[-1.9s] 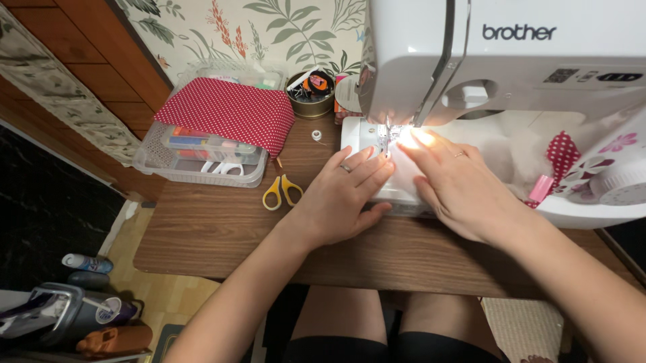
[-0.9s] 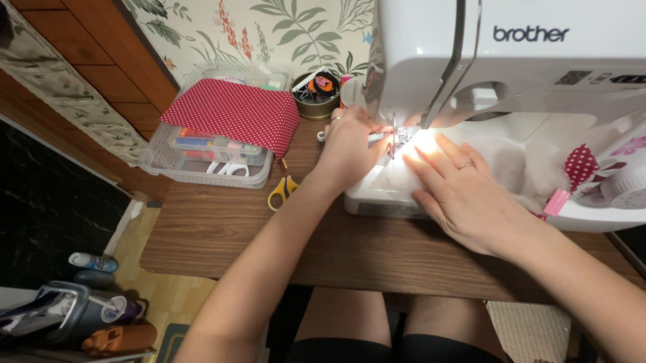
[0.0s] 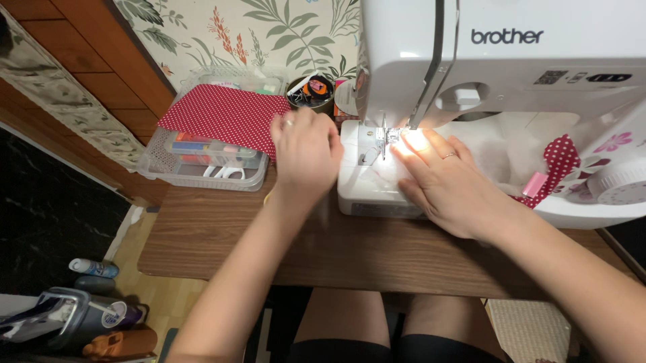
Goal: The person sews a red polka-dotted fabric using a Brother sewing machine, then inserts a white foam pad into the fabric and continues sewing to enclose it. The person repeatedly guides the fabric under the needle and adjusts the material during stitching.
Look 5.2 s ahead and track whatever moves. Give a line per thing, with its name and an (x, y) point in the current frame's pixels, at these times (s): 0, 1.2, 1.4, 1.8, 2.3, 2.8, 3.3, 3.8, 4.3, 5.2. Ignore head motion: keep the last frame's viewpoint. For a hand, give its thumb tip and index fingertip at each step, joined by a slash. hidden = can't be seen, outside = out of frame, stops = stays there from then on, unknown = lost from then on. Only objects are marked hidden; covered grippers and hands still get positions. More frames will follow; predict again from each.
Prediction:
red polka-dot fabric piece with white padding: (482, 156) (478, 155) (477, 151) (478, 152) (479, 153) (478, 154) (483, 157) (488, 154) (482, 157) (448, 181)
left hand: (336, 135)/(332, 136) (378, 163)/(379, 140) (371, 161)/(382, 149) (368, 161)/(377, 139) (372, 175)/(372, 149) (380, 177)/(376, 167) (373, 157)/(366, 158) (371, 26)/(397, 41) (405, 193)/(411, 152) (423, 216)/(403, 160)
right hand: (402, 185)/(394, 147) (420, 200)/(403, 148) (421, 198)/(406, 148) (414, 196)/(402, 148) (405, 191)/(405, 143) (402, 172)/(406, 151) (398, 168)/(405, 139) (403, 168)/(408, 140) (407, 164)/(404, 148) (447, 104)/(443, 99)

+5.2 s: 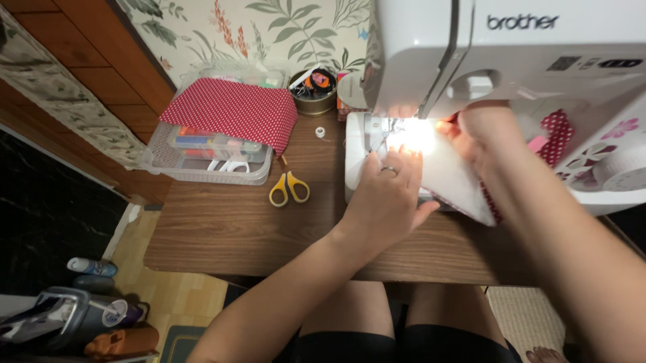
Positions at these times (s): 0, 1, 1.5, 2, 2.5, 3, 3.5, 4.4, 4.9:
red polka-dot fabric piece with white padding: (459, 171) (493, 157) (500, 159) (501, 159) (500, 157) (503, 156) (501, 158) (514, 180) (460, 145)
left hand: (434, 207)/(414, 151) (378, 160)/(379, 155) (389, 180)/(388, 160) (402, 196)/(394, 154) (405, 199)/(393, 153) (404, 205)/(391, 157) (412, 206)/(398, 154) (446, 205)/(441, 163) (484, 209)/(478, 175)
right hand: (453, 96)/(450, 91) (405, 188)/(398, 149) (407, 186)/(404, 138) (410, 184)/(402, 147) (410, 184)/(402, 146) (410, 182)/(402, 145) (418, 182)/(403, 152) (555, 217)/(576, 215) (469, 145)/(499, 109)

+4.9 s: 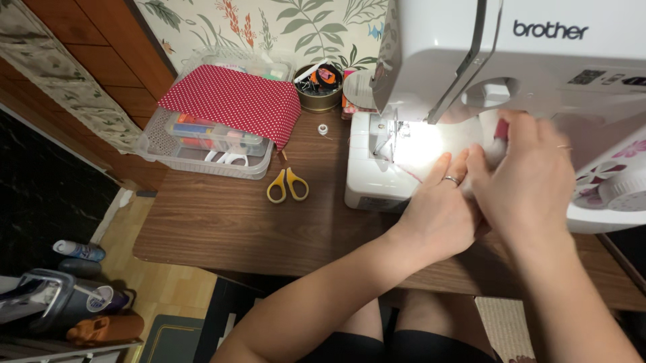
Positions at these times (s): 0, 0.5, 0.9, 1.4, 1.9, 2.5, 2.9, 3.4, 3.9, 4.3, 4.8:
red polka-dot fabric piece with white padding: (466, 153) (466, 160) (464, 162) (459, 157) (459, 154) (456, 151) (456, 149) (454, 145) (453, 141) (452, 136) (449, 132)
left hand: (485, 220)/(482, 184) (382, 164)/(380, 148) (387, 159)/(384, 158) (385, 160)/(384, 160) (383, 159)/(382, 158) (381, 158)/(381, 156) (381, 156)/(380, 154) (378, 148)/(376, 150) (380, 147)/(378, 146) (379, 141)/(374, 143) (379, 135)/(375, 138)
right hand: (477, 154)/(510, 119) (472, 163)/(520, 125) (469, 168)/(521, 131) (463, 168)/(467, 126) (436, 180)/(429, 157) (432, 178)/(426, 150) (432, 176)/(426, 151) (432, 173)/(424, 148) (434, 163)/(430, 146) (432, 158)/(428, 138) (433, 155)/(434, 135)

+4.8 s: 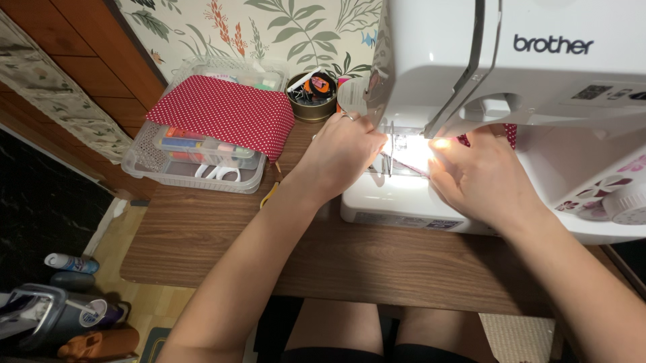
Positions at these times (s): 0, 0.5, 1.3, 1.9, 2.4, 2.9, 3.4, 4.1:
red polka-dot fabric piece with white padding: (449, 143) (441, 141) (432, 146) (429, 145) (429, 141) (439, 141) (446, 141) (456, 148)
left hand: (377, 146)/(373, 149) (381, 141)/(374, 144) (379, 134)/(375, 124) (378, 130)/(373, 119) (379, 85)/(385, 90) (380, 75)/(393, 78) (385, 75)/(397, 77) (401, 70)/(416, 72)
right hand: (433, 166)/(434, 145) (434, 159)/(438, 144) (436, 151)/(441, 146) (437, 146)/(442, 143) (437, 145)/(453, 141) (436, 143)/(446, 129) (452, 133)/(456, 123) (479, 102)/(485, 95)

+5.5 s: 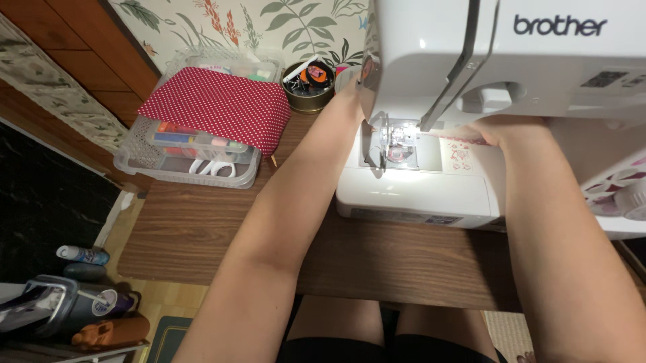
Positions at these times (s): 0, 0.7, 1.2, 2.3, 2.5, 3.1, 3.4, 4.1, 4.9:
red polka-dot fabric piece with white padding: (456, 132) (450, 127) (347, 75) (297, 154) (278, 108) (431, 307) (366, 279) (387, 282) (389, 289)
left hand: (387, 76)/(393, 76) (373, 62)/(386, 64) (334, 60)/(331, 45) (248, 121)/(259, 105) (257, 87)/(246, 46) (372, 354)/(415, 351) (343, 330)/(368, 282) (359, 188)/(339, 150) (369, 183)/(388, 175)
right hand: (454, 71)/(454, 67) (460, 89)/(459, 81) (499, 62)/(488, 59) (355, 234)/(337, 210) (315, 219)/(306, 189) outside/(571, 323) outside/(410, 341) outside/(444, 341) outside/(442, 343)

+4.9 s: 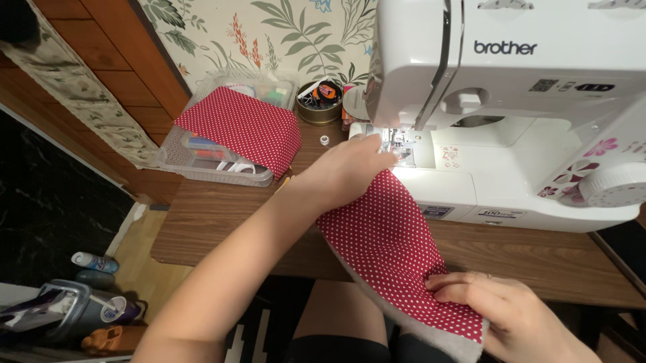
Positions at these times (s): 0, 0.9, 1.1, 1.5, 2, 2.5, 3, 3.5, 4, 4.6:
red polka-dot fabric piece with white padding: (396, 252) (403, 253) (431, 229) (447, 175) (442, 169) (458, 165) (453, 160) (450, 157) (443, 163) (442, 156)
left hand: (378, 165)/(394, 160) (386, 169)/(397, 147) (372, 175)/(376, 169) (377, 246)/(387, 173) (405, 218)/(410, 174) (393, 219)/(393, 175) (381, 208)/(378, 166) (392, 225)/(396, 169) (405, 225)/(407, 170) (412, 224)/(409, 166)
right hand: (453, 321)/(440, 295) (476, 324)/(446, 296) (502, 297)/(494, 253) (521, 185)/(515, 160) (472, 180)/(434, 132) (413, 179)/(415, 149) (399, 170)/(415, 151) (409, 168)/(413, 149) (467, 106)/(454, 110) (435, 153)/(438, 140)

